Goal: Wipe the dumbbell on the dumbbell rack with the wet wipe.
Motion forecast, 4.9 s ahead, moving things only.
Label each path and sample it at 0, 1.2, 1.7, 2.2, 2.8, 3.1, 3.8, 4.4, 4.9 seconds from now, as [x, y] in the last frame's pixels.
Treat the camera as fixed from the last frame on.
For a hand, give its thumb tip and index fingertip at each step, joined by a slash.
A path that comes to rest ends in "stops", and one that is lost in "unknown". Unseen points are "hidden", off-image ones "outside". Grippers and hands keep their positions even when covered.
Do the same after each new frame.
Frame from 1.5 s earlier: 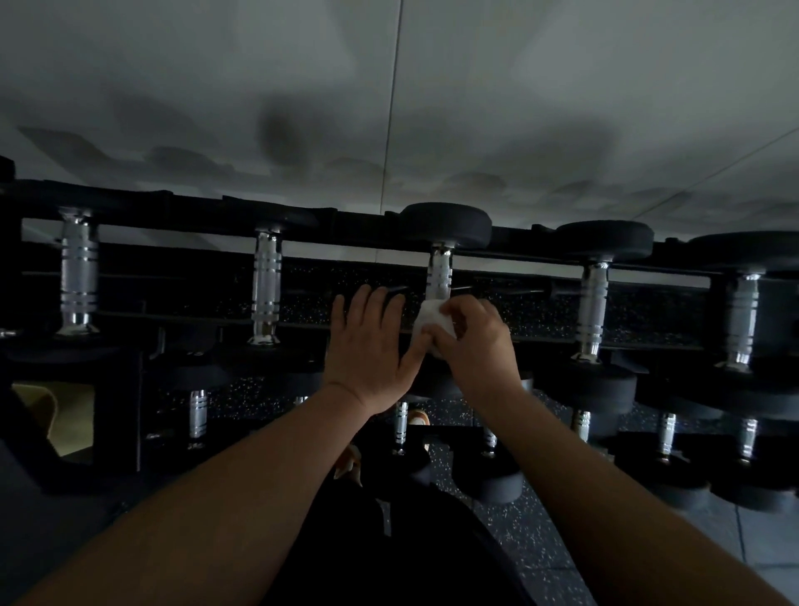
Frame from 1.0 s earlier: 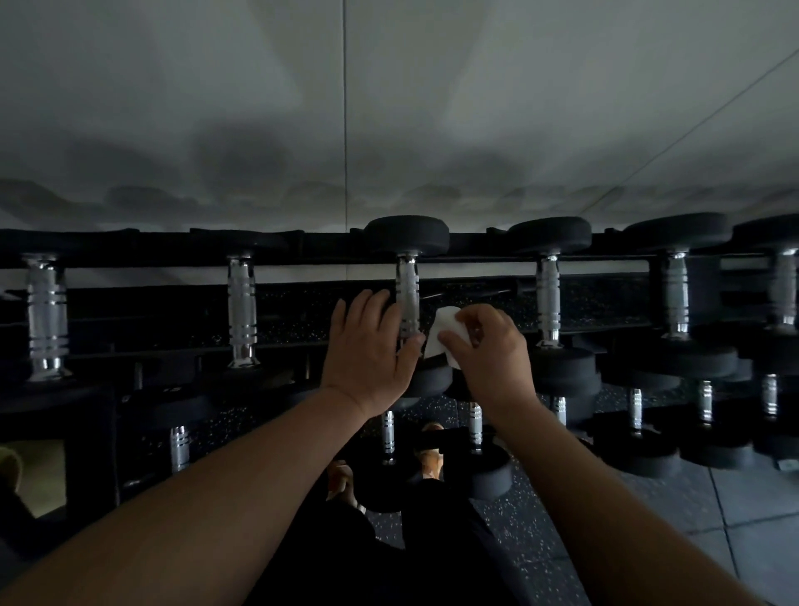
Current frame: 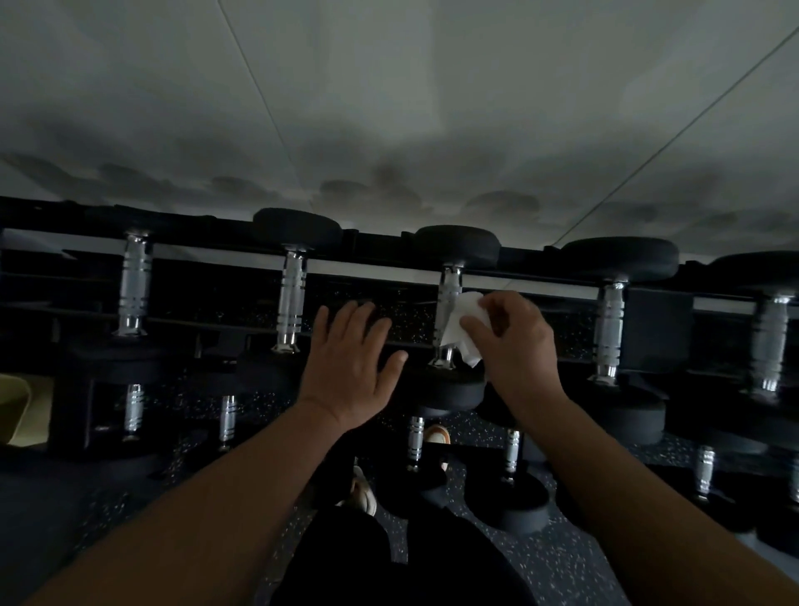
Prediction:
white wet wipe: [464, 325] [437, 290] [435, 299] [433, 338] [479, 363] [541, 397] [642, 314] [607, 311] [608, 307]
left hand: [399, 350]/[381, 328] [361, 340]/[340, 326] [358, 342]/[337, 327] [358, 341]/[338, 327] [376, 339]/[358, 317] [465, 367]/[447, 341] [515, 348]/[480, 325] [504, 347]/[475, 332] [504, 346]/[476, 333]
right hand: [467, 318]/[478, 303] [434, 289]/[453, 277] [433, 297]/[452, 284] [427, 348]/[450, 321] [476, 366]/[497, 338] [550, 398]/[570, 370] [654, 316]/[665, 298] [581, 335]/[613, 291] [605, 320]/[612, 298]

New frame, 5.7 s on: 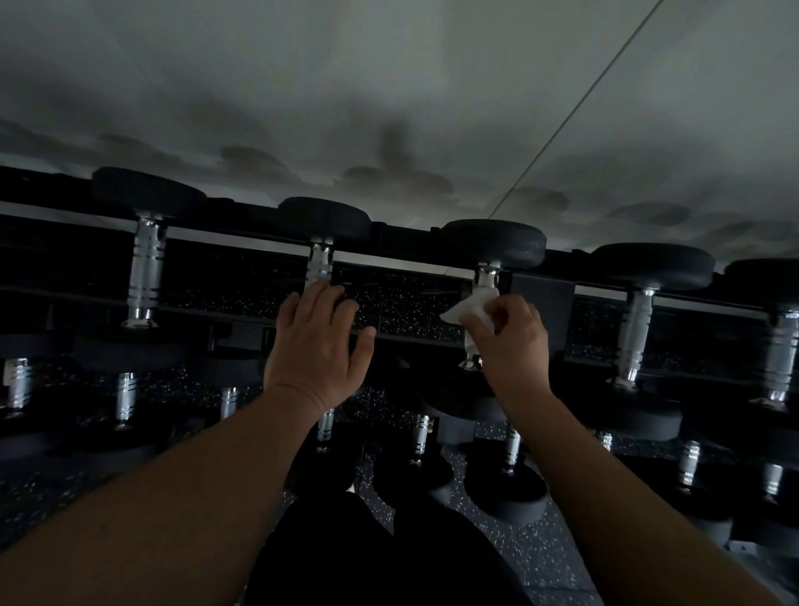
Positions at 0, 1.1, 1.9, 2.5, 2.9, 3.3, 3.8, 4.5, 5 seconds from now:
white wet wipe: [472, 310] [472, 318] [473, 326] [475, 320] [472, 303] [500, 326] [559, 411] [678, 349] [642, 314]
left hand: [363, 328]/[345, 316] [363, 328]/[345, 318] [363, 327]/[344, 318] [363, 326]/[344, 319] [364, 328]/[345, 319] [368, 330]/[348, 315] [445, 375]/[421, 339] [569, 364]/[526, 331] [561, 360]/[512, 336]
right hand: [467, 314]/[484, 310] [476, 331]/[479, 324] [475, 341]/[493, 322] [482, 342]/[483, 320] [484, 312]/[489, 298] [512, 339]/[523, 323] [573, 417]/[585, 393] [682, 360]/[692, 332] [644, 317]/[650, 300]

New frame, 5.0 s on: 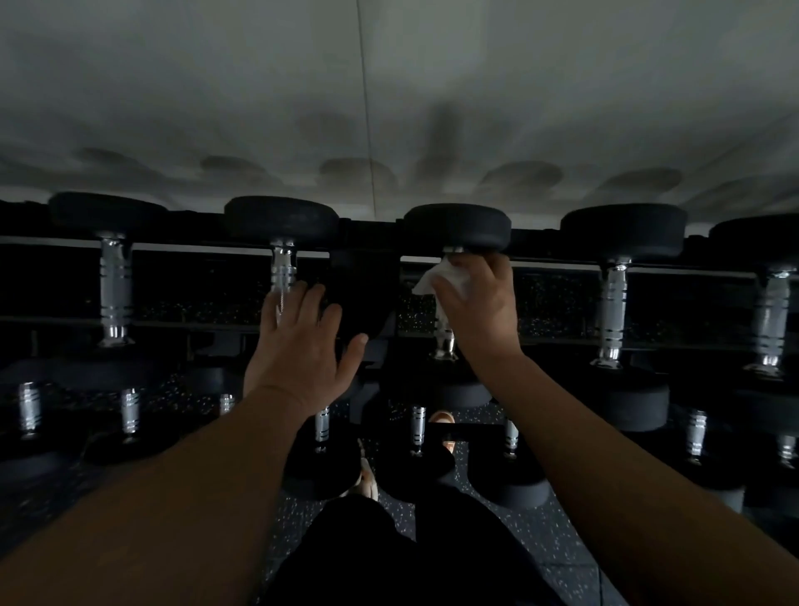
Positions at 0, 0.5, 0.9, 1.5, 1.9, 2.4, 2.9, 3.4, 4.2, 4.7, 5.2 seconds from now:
white wet wipe: [441, 280] [442, 299] [439, 299] [447, 301] [454, 318] [451, 312] [447, 297] [442, 299] [446, 286] [455, 278] [463, 275]
left hand: [357, 335]/[328, 315] [356, 334]/[328, 315] [355, 332]/[327, 315] [362, 338]/[331, 315] [475, 379]/[451, 358] [474, 373]/[445, 367] [473, 372]/[439, 370] [499, 393]/[450, 371] [487, 367]/[442, 330] [474, 361]/[435, 335] [473, 361]/[434, 336]
right hand: [442, 283]/[448, 265] [445, 299]/[454, 273] [449, 306]/[449, 285] [456, 304]/[460, 284] [467, 319]/[470, 297] [460, 311]/[460, 289] [457, 296]/[458, 272] [450, 299]/[451, 275] [448, 287]/[459, 265] [464, 274]/[471, 262] [473, 276]/[479, 265]

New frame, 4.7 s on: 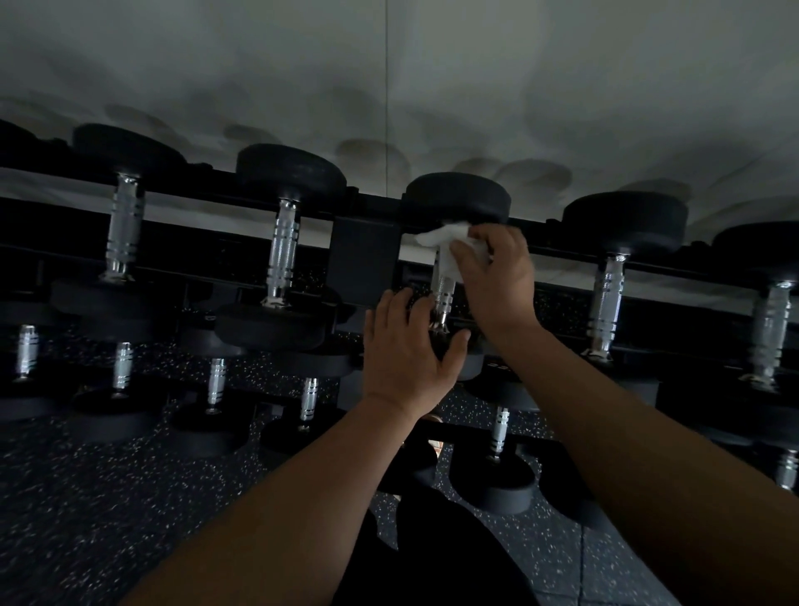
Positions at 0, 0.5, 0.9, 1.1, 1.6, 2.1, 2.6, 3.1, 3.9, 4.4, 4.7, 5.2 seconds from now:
white wet wipe: [452, 246] [460, 244] [442, 301] [475, 277] [544, 343] [646, 344] [634, 308] [611, 287] [609, 286] [601, 325] [604, 307] [604, 302]
left hand: [461, 330]/[427, 305] [461, 330]/[426, 306] [460, 329]/[428, 308] [461, 331]/[429, 310] [468, 333]/[431, 310] [541, 340]/[511, 309] [551, 351]/[519, 325] stops
right hand: [460, 242]/[470, 233] [469, 245]/[477, 236] [452, 295]/[456, 285] [483, 275]/[492, 266] [556, 337]/[563, 329] [668, 334]/[663, 324] [654, 302]/[651, 292] [627, 284]/[628, 269] [620, 278]/[622, 271] [604, 319]/[617, 303] [609, 302]/[621, 286] [610, 296]/[621, 280]

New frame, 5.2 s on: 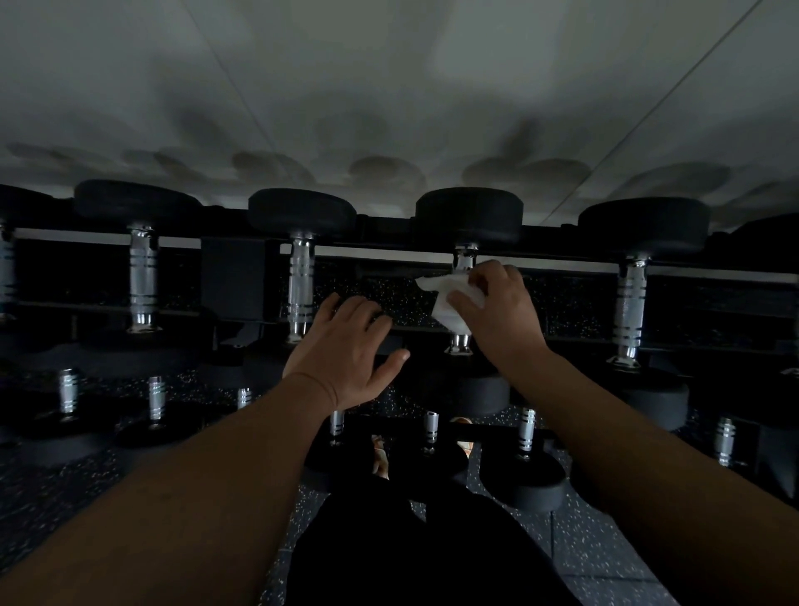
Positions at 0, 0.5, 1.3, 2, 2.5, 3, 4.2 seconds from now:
white wet wipe: [452, 299] [459, 322] [543, 359] [662, 298] [609, 308] [616, 308] [614, 335]
left hand: [400, 349]/[377, 327] [403, 353]/[380, 327] [435, 339]/[411, 324] [554, 335]/[511, 306] [550, 332]/[506, 315] [550, 334]/[505, 320] [547, 332]/[502, 326]
right hand: [454, 293]/[469, 274] [459, 315]/[471, 300] [548, 353]/[560, 337] [675, 293]/[686, 267] [632, 324]/[620, 281] [625, 318]/[606, 284] [625, 346]/[618, 317]

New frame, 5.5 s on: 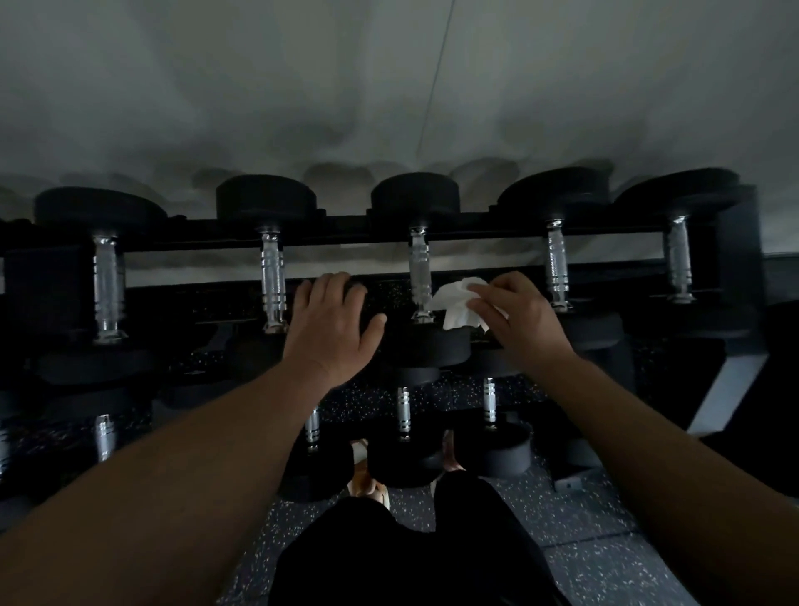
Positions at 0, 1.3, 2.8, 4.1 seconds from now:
white wet wipe: [458, 302] [551, 251] [548, 252] [544, 252]
left hand: [379, 314]/[356, 292] [501, 301]/[465, 295] stops
right hand: [475, 303]/[471, 286] [562, 256]/[557, 233] [553, 272]/[546, 249] [554, 280]/[551, 263]

